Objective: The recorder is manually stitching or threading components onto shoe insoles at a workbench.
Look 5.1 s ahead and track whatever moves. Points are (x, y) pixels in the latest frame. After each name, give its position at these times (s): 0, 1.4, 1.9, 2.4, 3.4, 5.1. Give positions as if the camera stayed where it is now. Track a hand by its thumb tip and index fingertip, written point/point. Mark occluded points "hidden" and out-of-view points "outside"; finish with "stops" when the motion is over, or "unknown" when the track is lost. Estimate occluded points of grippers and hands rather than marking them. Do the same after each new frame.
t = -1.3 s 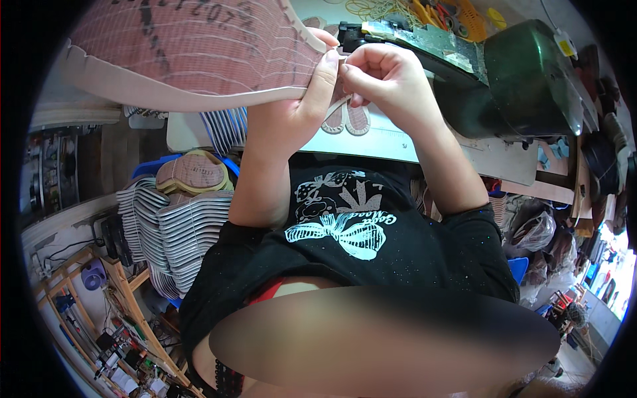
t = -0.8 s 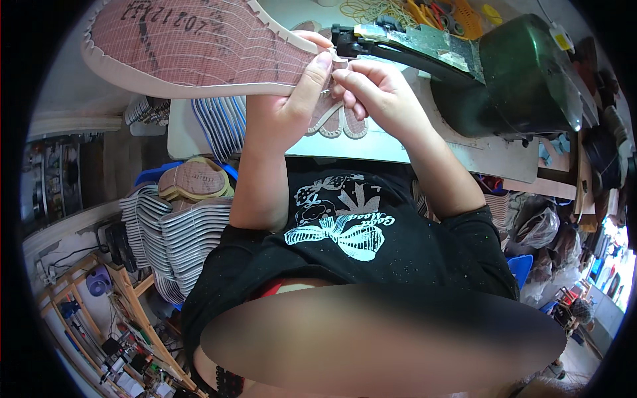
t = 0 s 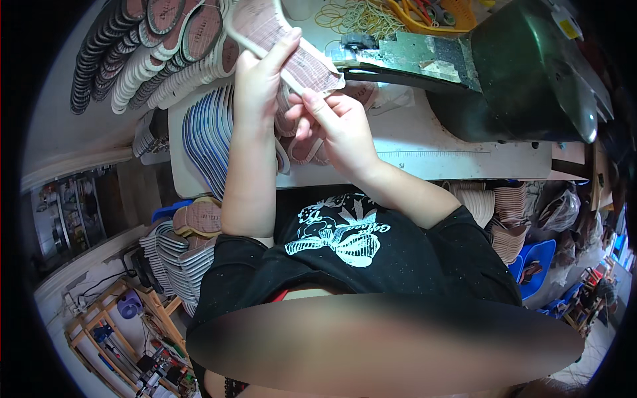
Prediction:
pink insole with white trim: (284, 52) (247, 76) (280, 129) (297, 105) stops
pink insole with white trim: hidden hidden hidden (252, 104) (270, 106) (283, 118)
left hand: (296, 35)/(298, 40) (213, 67)/(225, 46) (258, 109)/(271, 115) (276, 131)/(266, 130) (231, 121)/(216, 119) (299, 110)/(266, 84)
right hand: (311, 93)/(292, 105) (330, 120)/(320, 140) (301, 170)/(310, 187) (317, 138)/(333, 150) (308, 147)/(303, 109) (307, 139)/(312, 143)

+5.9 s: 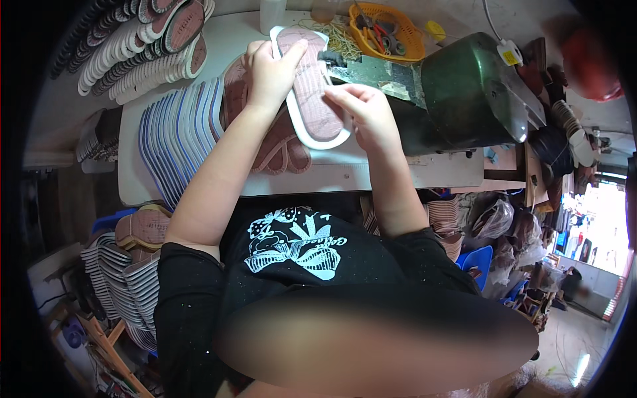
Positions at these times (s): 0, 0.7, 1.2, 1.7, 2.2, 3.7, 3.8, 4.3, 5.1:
pink insole with white trim: (311, 88) (298, 71) (271, 65) (254, 118) (283, 124) (282, 67) (278, 64) (258, 80) (306, 111)
left hand: (305, 48)/(289, 48) (303, 66)/(304, 52) (304, 56)/(288, 61) (302, 72)/(284, 82) (307, 62)/(295, 81) (298, 58)/(293, 48) (295, 59)/(288, 50) (296, 64)/(282, 70) (298, 71)/(280, 84)
right hand: (331, 92)/(324, 93) (307, 78)/(293, 79) (320, 67)/(293, 79) (316, 73)/(304, 74) (316, 78)/(307, 74) (317, 72)/(293, 84) (318, 72)/(293, 83) (311, 74)/(295, 77) (312, 105)/(304, 116)

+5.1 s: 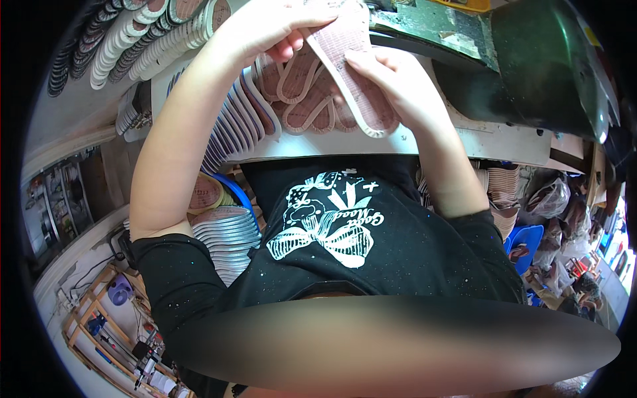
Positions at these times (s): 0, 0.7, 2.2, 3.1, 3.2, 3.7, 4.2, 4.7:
pink insole with white trim: (350, 65) (287, 55) (228, 66) (228, 66) (228, 66) hidden hidden hidden
pink insole with white trim: hidden hidden (326, 117) (319, 68) (316, 63) (337, 44) (339, 21) (316, 14)
left hand: (334, 19)/(314, 36) (240, 13)/(239, 31) (278, 39)/(321, 31) (343, 47)/(306, 9) (343, 46)/(302, 11) outside outside (322, 3)/outside
right hand: (355, 58)/(348, 70) (303, 80)/(307, 103) (365, 79)/(330, 42) (340, 89)/(340, 100) (341, 86)/(342, 100) (353, 34)/(343, 38) (351, 60)/(333, 64) (348, 19)/(324, 29)

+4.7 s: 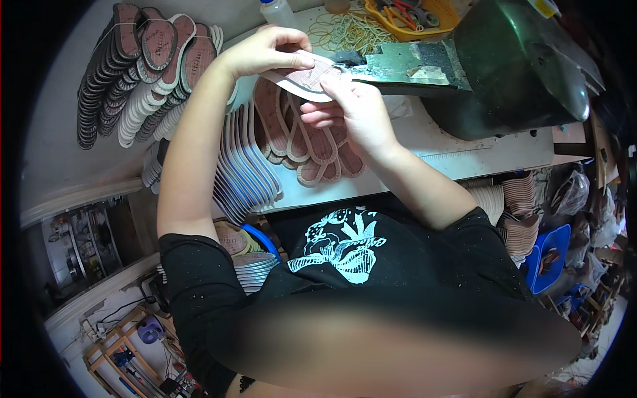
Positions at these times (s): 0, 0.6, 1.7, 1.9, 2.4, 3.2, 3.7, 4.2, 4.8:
pink insole with white trim: (304, 77) (278, 107) (319, 102) (322, 98) (313, 81) (280, 101) (338, 125) (330, 104) (290, 130)
left hand: (308, 65)/(309, 52) (308, 75)/(294, 86) (322, 67)/(324, 60) (323, 69)/(323, 63) (323, 63)/(326, 48) (302, 75)/(284, 83) (322, 86)/(312, 114) (319, 70)/(303, 90) (261, 129)/(252, 134)
right hand: (328, 79)/(312, 90) (335, 72)/(317, 82) (333, 89)/(324, 94) (328, 125)/(319, 125) (326, 90)/(313, 87) (335, 76)/(319, 78) (329, 113)/(324, 108) (348, 138)/(342, 145) (300, 159)/(319, 170)

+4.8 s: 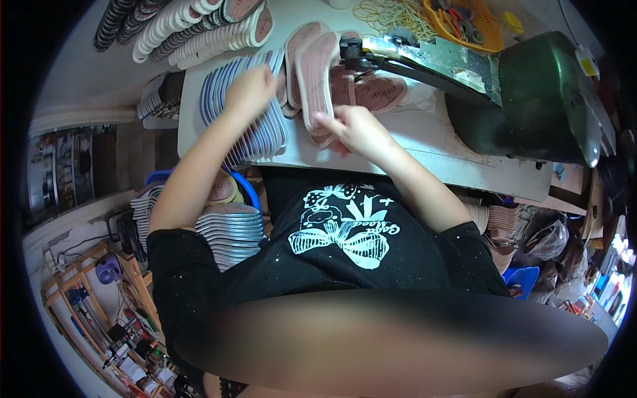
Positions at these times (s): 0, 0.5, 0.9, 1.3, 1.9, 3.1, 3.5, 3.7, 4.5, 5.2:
pink insole with white trim: hidden (276, 99) (330, 88) (344, 124) (340, 87) (381, 56) (377, 40) (370, 39) (346, 36) (327, 80)
left hand: (280, 79)/(268, 82) (276, 91)/(270, 97) (293, 84)/(267, 46) (316, 57)/(344, 57) (364, 68)/(345, 36) (375, 13)/(350, 15) (368, 5)/(335, 6) (376, 1)/outside (370, 35)/(345, 32) (373, 42)/(357, 57)
right hand: (318, 116)/(330, 133) (328, 98)/(316, 112) (330, 75)/(323, 64) (379, 79)/(342, 60) (355, 90)/(354, 91) (391, 94)/(385, 101) (386, 67)/(375, 70) (387, 57)/(375, 60) (390, 50)/(371, 50) (386, 46)/(371, 49)

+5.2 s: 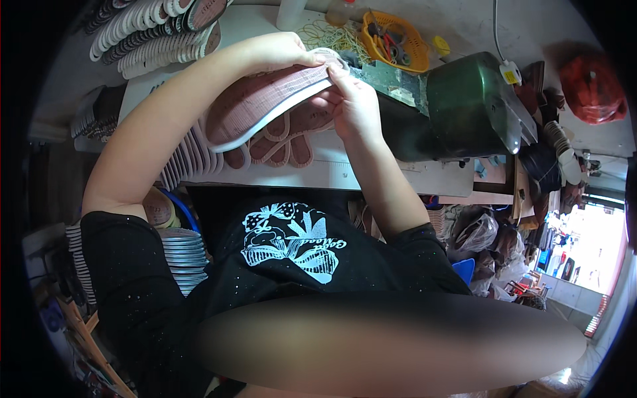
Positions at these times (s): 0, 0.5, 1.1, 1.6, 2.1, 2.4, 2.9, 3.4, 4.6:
pink insole with white trim: (277, 98) (318, 110) (314, 80) (312, 69) (287, 58) (274, 91) (313, 100) (321, 75) (248, 86)
pink insole with white trim: (237, 157) (237, 157) (237, 157) (237, 157) (237, 157) (237, 157) (237, 157) (237, 157) (223, 126)
left hand: (323, 64)/(305, 78) (335, 50)/(302, 79) (331, 63)/(324, 61) (313, 56)/(315, 34) (299, 58)/(294, 55) (310, 69)/(297, 75) (315, 77)/(292, 87) (318, 41)/(298, 53) (220, 91)/(211, 99)
right hand: (337, 68)/(322, 70) (333, 119)/(322, 119) (336, 81)/(323, 85) (321, 84)/(308, 81) (333, 72)/(314, 69) (335, 72)/(319, 81) (326, 81)/(315, 95) (334, 98)/(319, 112) (232, 159)/(243, 154)

